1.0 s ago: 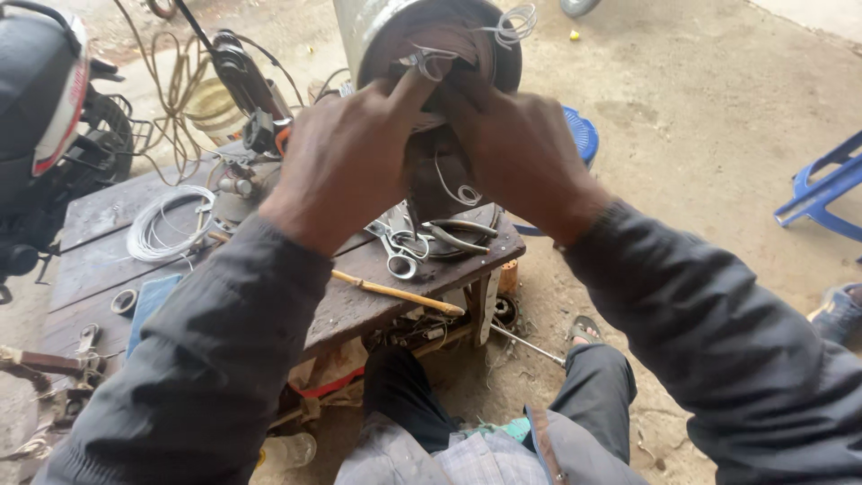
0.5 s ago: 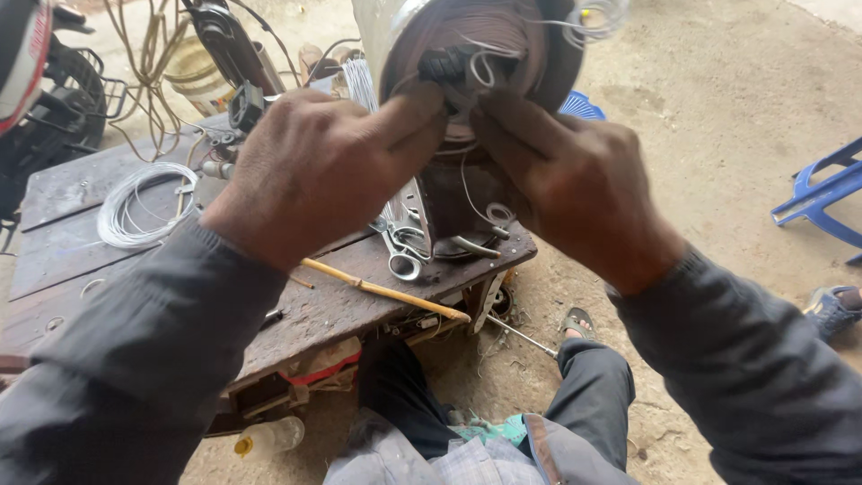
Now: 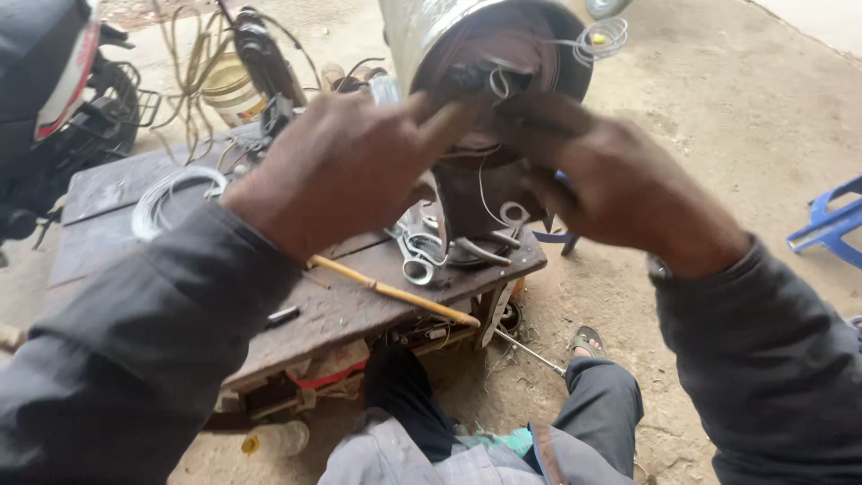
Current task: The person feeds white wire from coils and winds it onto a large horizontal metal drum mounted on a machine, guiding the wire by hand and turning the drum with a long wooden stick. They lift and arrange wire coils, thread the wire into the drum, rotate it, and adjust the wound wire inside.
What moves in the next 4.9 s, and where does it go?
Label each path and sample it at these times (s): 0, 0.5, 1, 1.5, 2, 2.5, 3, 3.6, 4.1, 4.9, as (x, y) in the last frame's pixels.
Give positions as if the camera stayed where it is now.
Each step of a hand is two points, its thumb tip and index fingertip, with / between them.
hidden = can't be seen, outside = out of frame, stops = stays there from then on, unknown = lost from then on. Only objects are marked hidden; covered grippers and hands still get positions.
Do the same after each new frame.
large metal drum with wire windings: (482, 61) (482, 48) (485, 44) (490, 44) (491, 47) (486, 47) (488, 49) (483, 47) (487, 29) (452, 44)
left hand: (446, 145)/(472, 86) (436, 110)/(470, 67) (423, 117)/(481, 54) (440, 120)/(495, 70) (477, 97)/(488, 72) (471, 112)/(494, 70) (466, 130)/(471, 100) (453, 265)/(442, 184) (289, 227)/(259, 199) (462, 145)/(452, 119)
right hand: (513, 167)/(492, 127) (492, 153)/(476, 103) (489, 131)/(467, 100) (483, 139)/(476, 102) (489, 144)/(468, 124) (470, 143)/(479, 133) (509, 166)/(518, 119) (543, 182)/(550, 168) (793, 59)/(790, 57) (484, 130)/(497, 80)

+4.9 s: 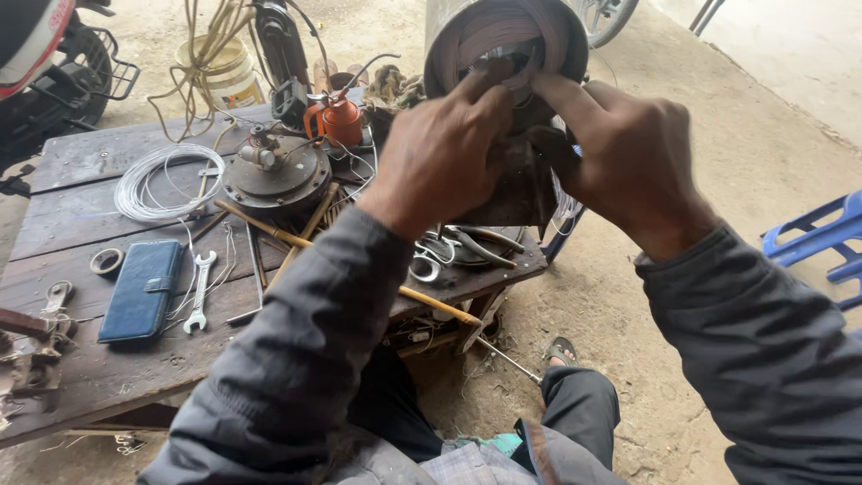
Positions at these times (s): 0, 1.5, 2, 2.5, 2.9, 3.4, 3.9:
large metal drum with wire windings: (505, 47) hidden hidden hidden (496, 9) outside (491, 0)

